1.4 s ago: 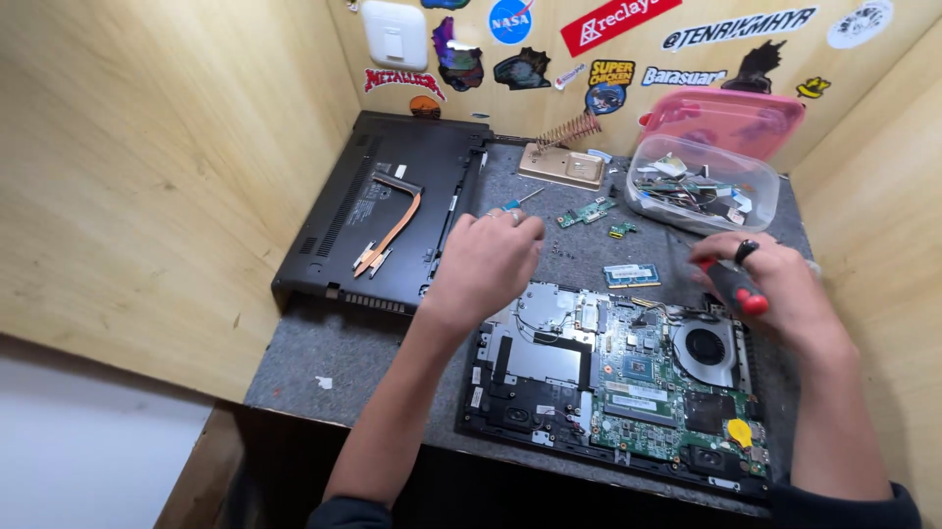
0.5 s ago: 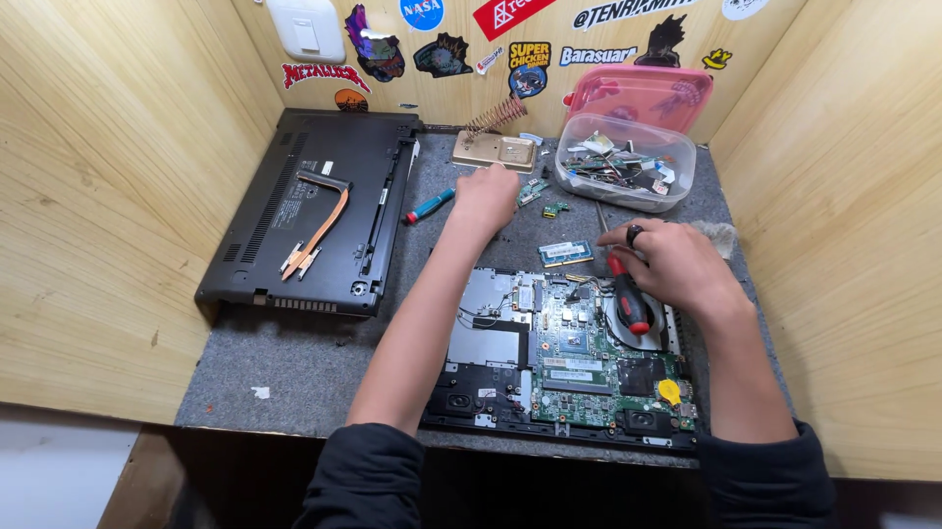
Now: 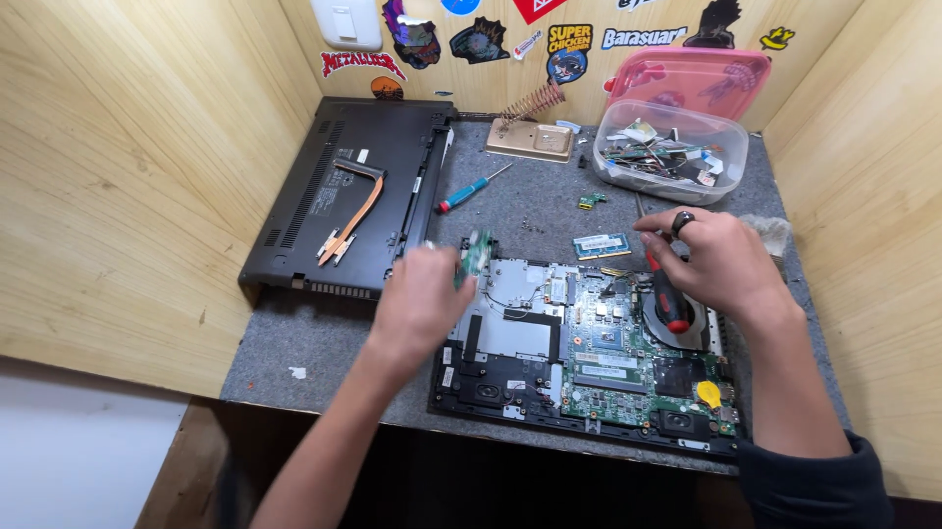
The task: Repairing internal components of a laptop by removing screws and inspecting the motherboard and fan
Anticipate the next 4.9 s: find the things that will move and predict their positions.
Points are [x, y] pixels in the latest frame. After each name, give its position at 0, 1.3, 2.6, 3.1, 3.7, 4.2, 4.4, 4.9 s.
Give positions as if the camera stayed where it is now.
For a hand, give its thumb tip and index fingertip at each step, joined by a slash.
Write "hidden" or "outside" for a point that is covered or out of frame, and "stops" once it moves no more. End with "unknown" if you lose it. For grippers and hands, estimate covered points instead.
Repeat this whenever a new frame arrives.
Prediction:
narrow green circuit board: [474, 259] [467, 284] [448, 296] [442, 296] [439, 294] [444, 290] [444, 289] [449, 283]
left hand: [471, 288]/[460, 278] [478, 303]/[452, 307] [461, 330]/[445, 317] [452, 333]/[441, 324] [452, 333]/[442, 324] [442, 336]/[448, 327] [444, 337]/[448, 328] [456, 330]/[459, 296]
right hand: [650, 239]/[640, 228] [641, 243]/[632, 235] [470, 300]/[472, 294] [473, 301]/[466, 288] [469, 306]/[462, 291] [485, 296]/[468, 293] [501, 284]/[470, 284] [521, 273]/[478, 279]

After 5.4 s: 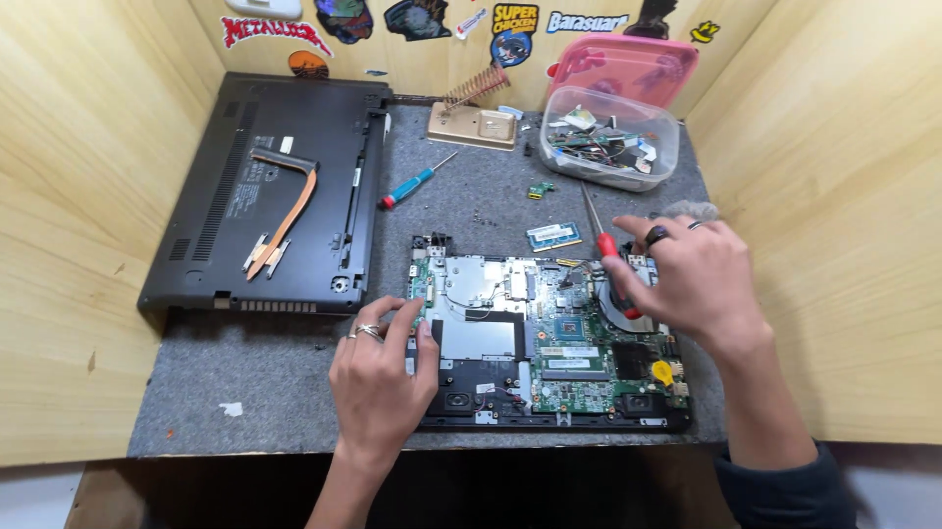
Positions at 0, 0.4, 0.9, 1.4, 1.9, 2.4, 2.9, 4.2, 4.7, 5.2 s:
red and black screwdriver: [608, 248] [611, 245] [655, 220] [637, 64] [590, 135] [592, 132] [590, 137] [576, 156] [466, 197] [462, 208]
tiny screw: hidden hidden hidden hidden [455, 124] [457, 120] [459, 128] [449, 175] [413, 253] [414, 275]
left hand: [421, 328]/[418, 301] [463, 210]/[462, 211] [469, 217]/[464, 210] [459, 180]/[459, 178] [456, 130]/[440, 109] [463, 125]/[452, 117] [459, 125]/[454, 119] [405, 135]/[400, 116] [456, 362]/[448, 336] [473, 373]/[425, 308]
right hand: [605, 262]/[620, 224] [617, 295]/[625, 250] [660, 231]/[685, 194] [686, 51]/[679, 61] [661, 127]/[630, 130] [662, 126]/[634, 129] [663, 127]/[638, 128] [636, 138]/[632, 135] [465, 175]/[491, 173] [451, 184]/[487, 178]

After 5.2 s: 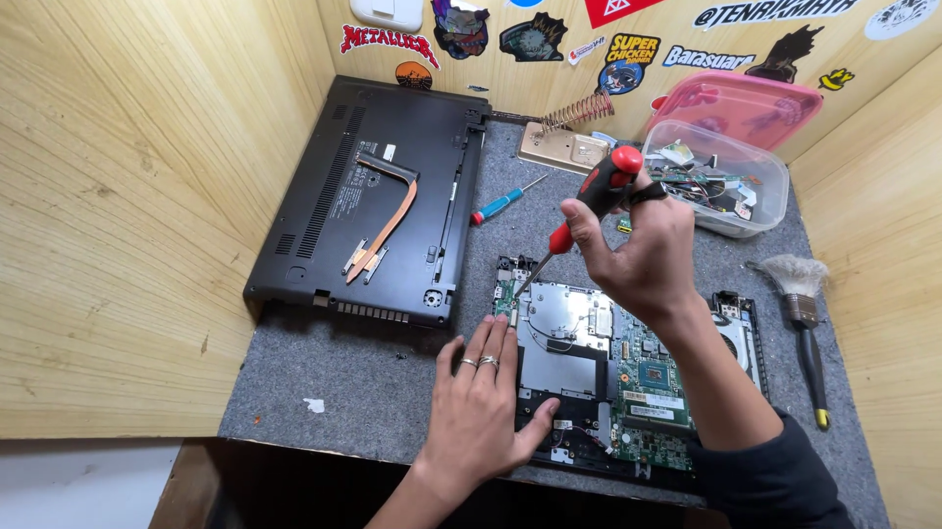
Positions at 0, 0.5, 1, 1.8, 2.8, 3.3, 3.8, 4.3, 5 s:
red and black screwdriver: [567, 235] [565, 238] [561, 242] [561, 240] [568, 240] [578, 241] [583, 242] [632, 217] [635, 217]
left hand: [555, 402]/[513, 329] [553, 401]/[511, 329] [549, 400]/[512, 326] [541, 396]/[511, 331] [541, 362]/[513, 307] [529, 357]/[511, 306] [521, 353]/[502, 302] [506, 321]/[503, 294] [513, 308]/[521, 304]
right hand: [567, 212]/[601, 209] [566, 213]/[605, 218] [562, 214]/[604, 220] [565, 215]/[596, 218] [575, 211]/[603, 206] [595, 208]/[618, 201] [606, 211]/[625, 205] [689, 164]/[662, 184] [693, 163]/[663, 184]

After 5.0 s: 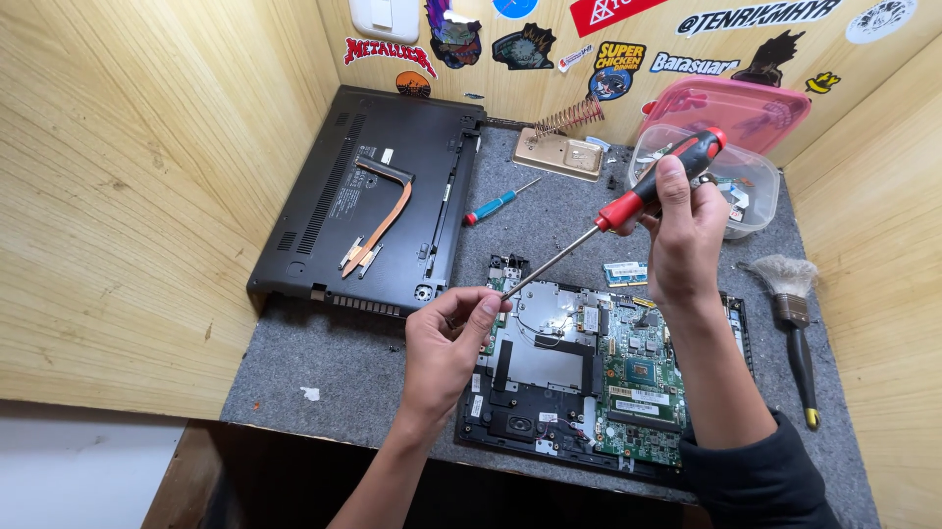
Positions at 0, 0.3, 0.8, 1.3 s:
red and black screwdriver: [618, 213] [620, 209] [603, 221] [594, 228]
tiny screw: [503, 297] [499, 292] [473, 273] [505, 285]
left hand: [497, 298]/[506, 295] [494, 293]/[503, 288] [467, 275]/[477, 273] [508, 348]/[496, 312]
right hand: [671, 160]/[646, 181] [677, 162]/[649, 178] [671, 208]/[639, 195] [624, 199]/[624, 208]

